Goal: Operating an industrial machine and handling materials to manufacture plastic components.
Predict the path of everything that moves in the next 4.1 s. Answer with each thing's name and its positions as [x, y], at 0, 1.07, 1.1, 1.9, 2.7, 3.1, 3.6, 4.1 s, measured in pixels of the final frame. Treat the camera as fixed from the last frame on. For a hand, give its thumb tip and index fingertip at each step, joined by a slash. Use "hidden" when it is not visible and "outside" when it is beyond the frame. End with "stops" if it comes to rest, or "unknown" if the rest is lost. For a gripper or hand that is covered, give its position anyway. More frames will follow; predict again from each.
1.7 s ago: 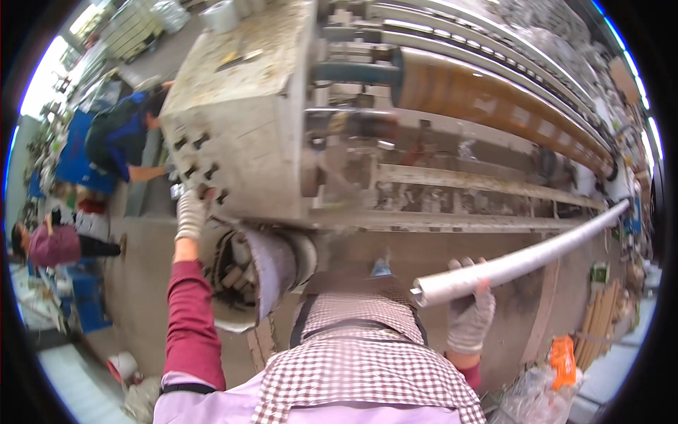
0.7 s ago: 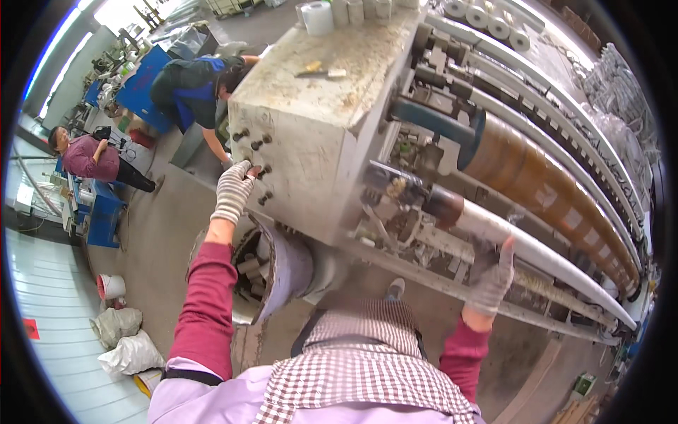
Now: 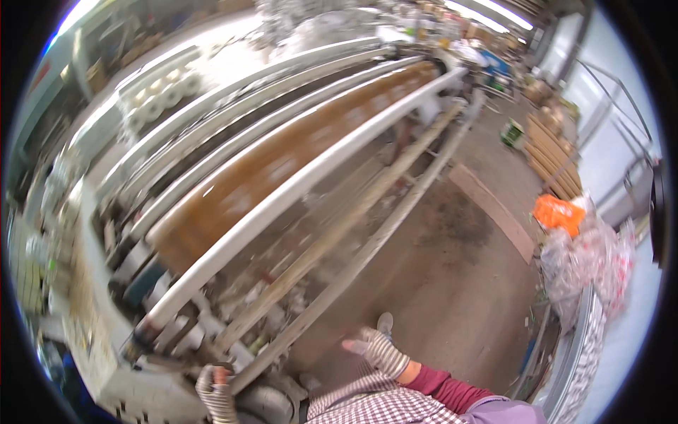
yellow glue cup: hidden [472, 36] [472, 36] [446, 41] [450, 88] [442, 110] [443, 110] [440, 87]
glue brush: hidden hidden hidden [439, 42] [450, 108] [449, 116] [450, 106] [451, 74]
left hand: [221, 368]/[228, 374] [452, 67]/[452, 72] [452, 63]/[452, 67] [436, 43]/[434, 45] [447, 111]/[442, 113] [441, 133]/[437, 135] [443, 134]/[439, 134] [438, 109]/[436, 112]
right hand: [351, 341]/[344, 332] [505, 145]/[502, 147] [505, 141]/[502, 142] [454, 60]/[456, 58] [465, 114]/[459, 108] [452, 118]/[448, 115] [449, 107]/[447, 109] [457, 72]/[454, 73]

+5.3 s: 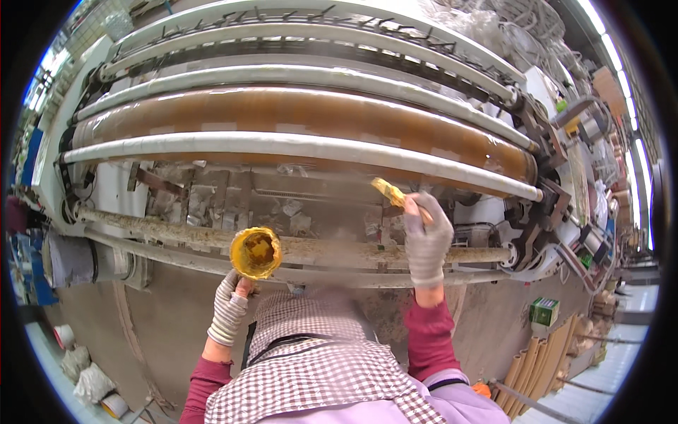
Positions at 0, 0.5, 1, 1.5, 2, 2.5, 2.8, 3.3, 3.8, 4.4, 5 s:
yellow glue cup: [255, 252] [195, 240] [127, 220] [114, 213] [85, 201] [58, 177] [44, 141] [46, 124] stops
glue brush: [403, 201] [257, 168] [143, 158] [98, 153] [75, 161] [33, 181] [39, 144] [36, 125] [36, 125] [36, 125] hidden
left hand: [249, 277]/[254, 269] [188, 264]/[198, 262] [121, 239]/[132, 236] [107, 229]/[117, 226] [80, 214]/[87, 213] [53, 193]/[59, 189] [40, 156]/[45, 153] [39, 139]/[41, 139] [103, 169]/[116, 167] [118, 167]/[123, 161] [99, 130]/[106, 126]
right hand: [406, 197]/[408, 194] [277, 179]/[278, 170] [165, 167]/[162, 160] [116, 161]/[114, 156] [90, 175]/[87, 169] [45, 185]/[43, 179] [44, 171]/[48, 154] [137, 193]/[143, 181] [110, 207]/[112, 202] [143, 189]/[147, 182] [129, 114]/[140, 108]

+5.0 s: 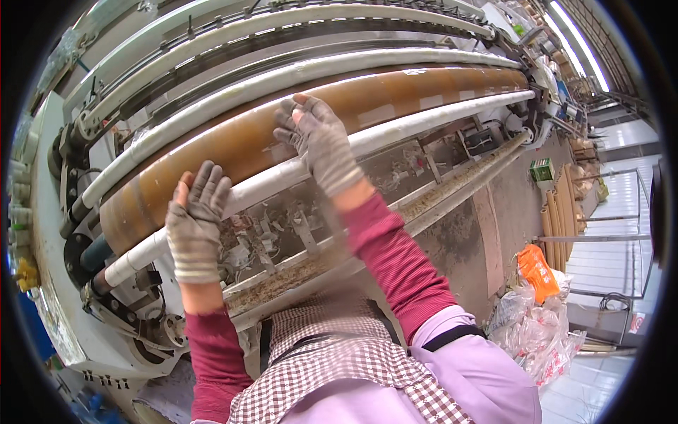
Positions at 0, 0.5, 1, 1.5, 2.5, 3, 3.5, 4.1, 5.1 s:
left hand: [176, 188]/[188, 175] [333, 181]/[325, 174] [342, 186]/[338, 183] [330, 108]/[339, 100] [430, 134]/[431, 118] [437, 146]/[431, 141] [456, 76]/[451, 68] [499, 111]/[500, 105] [515, 91]/[512, 91]
right hand: [296, 117]/[292, 108] [409, 139]/[406, 133] [410, 146]/[409, 143] [452, 121]/[449, 126] [461, 128]/[456, 126] [487, 83]/[481, 80] [482, 119]/[476, 113] [496, 77]/[486, 75] [524, 88]/[521, 88]

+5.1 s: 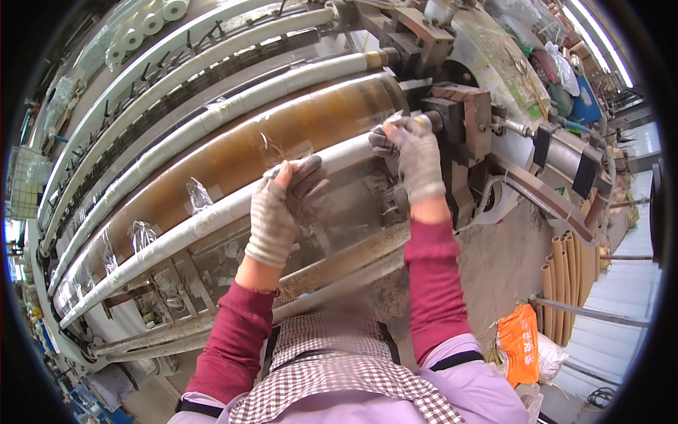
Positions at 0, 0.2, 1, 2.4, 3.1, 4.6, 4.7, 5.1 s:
yellow utility knife: hidden hidden hidden [502, 68] [502, 68] [455, 236] [446, 230] [405, 175]
left hand: [286, 169]/[301, 162] [275, 116]/[287, 111] [233, 86]/[226, 81] [363, 122]/[349, 99] [357, 97]/[334, 76] [471, 253]/[449, 228] [478, 253]/[451, 226] [451, 197]/[420, 175]
right hand: [390, 123]/[389, 121] [384, 84]/[386, 77] [348, 108]/[348, 105] [526, 182]/[527, 174] [517, 178]/[517, 172] [480, 245]/[478, 233] [467, 247]/[465, 225] [427, 191]/[420, 172]

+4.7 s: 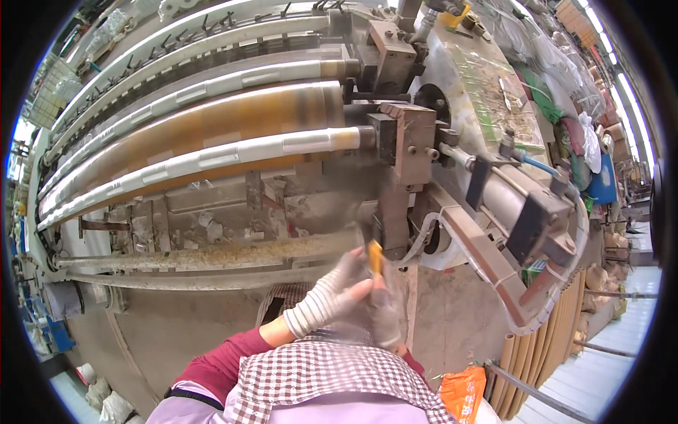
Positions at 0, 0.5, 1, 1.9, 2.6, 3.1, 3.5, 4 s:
yellow utility knife: [375, 258] [345, 190] [346, 186] hidden hidden hidden hidden hidden
left hand: [373, 285]/[363, 249] [345, 212]/[335, 187] [340, 205]/[338, 185] [328, 279]/[323, 267] [314, 376]/[300, 362] outside outside outside
right hand: [371, 276]/[379, 253] [334, 203]/[336, 184] [332, 199]/[338, 177] [473, 292]/[472, 292] [342, 261]/[340, 258] [317, 331]/[320, 322] [297, 362]/[301, 354] [227, 382]/[227, 376]

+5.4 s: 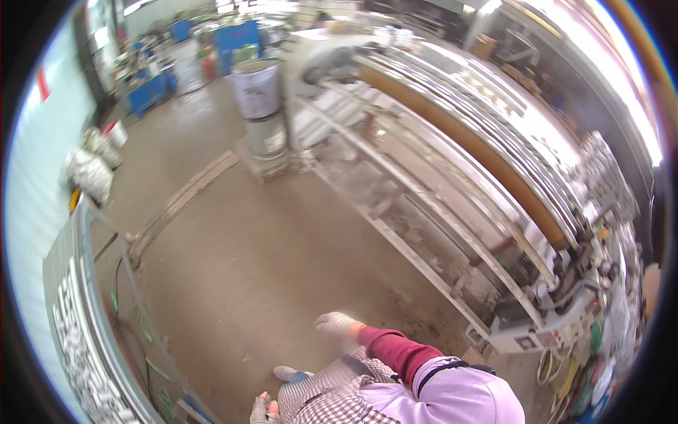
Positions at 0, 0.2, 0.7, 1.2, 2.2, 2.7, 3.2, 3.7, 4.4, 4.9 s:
short white tube: hidden hidden [127, 407] [127, 407] [173, 417] [191, 418] [191, 418] [191, 418] hidden hidden
short white tube: hidden hidden hidden hidden [142, 327] [140, 320] [137, 313] [137, 313] hidden hidden
short white tube: hidden hidden [131, 420] [131, 420] [131, 420] outside outside outside hidden hidden
short white tube: hidden hidden hidden hidden hidden [123, 374] [114, 374] [100, 312] [95, 300] hidden
left hand: [274, 402]/[266, 392] [242, 399]/[232, 388] [158, 375]/[154, 373] [134, 401]/[129, 407] [155, 418]/outside outside outside outside [97, 330]/[94, 342] [92, 326]/[93, 338]
right hand: [322, 329]/[320, 325] [307, 325]/[307, 325] [221, 295]/[225, 295] [113, 370]/[105, 363] [114, 349]/[107, 355] [123, 369]/[115, 370] [117, 375]/[108, 375] [105, 312]/[99, 316] [97, 298]/[94, 300] [93, 319]/[87, 316]

